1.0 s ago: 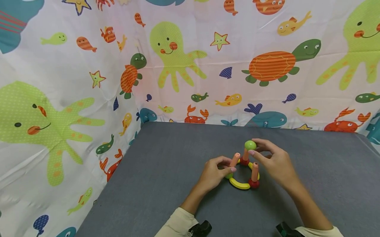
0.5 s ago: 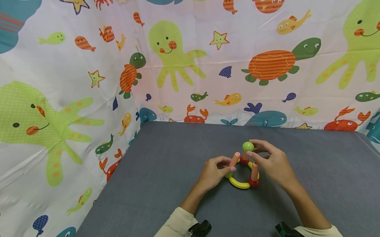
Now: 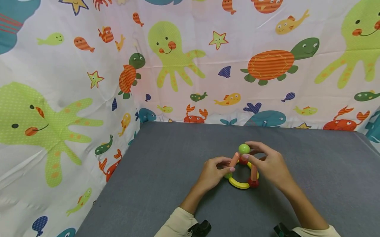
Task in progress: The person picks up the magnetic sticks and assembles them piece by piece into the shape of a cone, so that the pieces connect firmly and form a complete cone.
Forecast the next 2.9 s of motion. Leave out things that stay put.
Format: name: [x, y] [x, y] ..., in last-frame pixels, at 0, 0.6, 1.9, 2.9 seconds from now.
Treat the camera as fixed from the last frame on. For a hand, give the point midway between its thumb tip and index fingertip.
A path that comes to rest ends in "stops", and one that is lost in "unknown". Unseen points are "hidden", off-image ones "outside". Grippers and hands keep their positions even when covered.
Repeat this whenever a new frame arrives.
orange magnetic stick: [254, 172] [254, 172] [255, 165] [248, 162]
right hand: [245, 149] [243, 150] [253, 166] [246, 162]

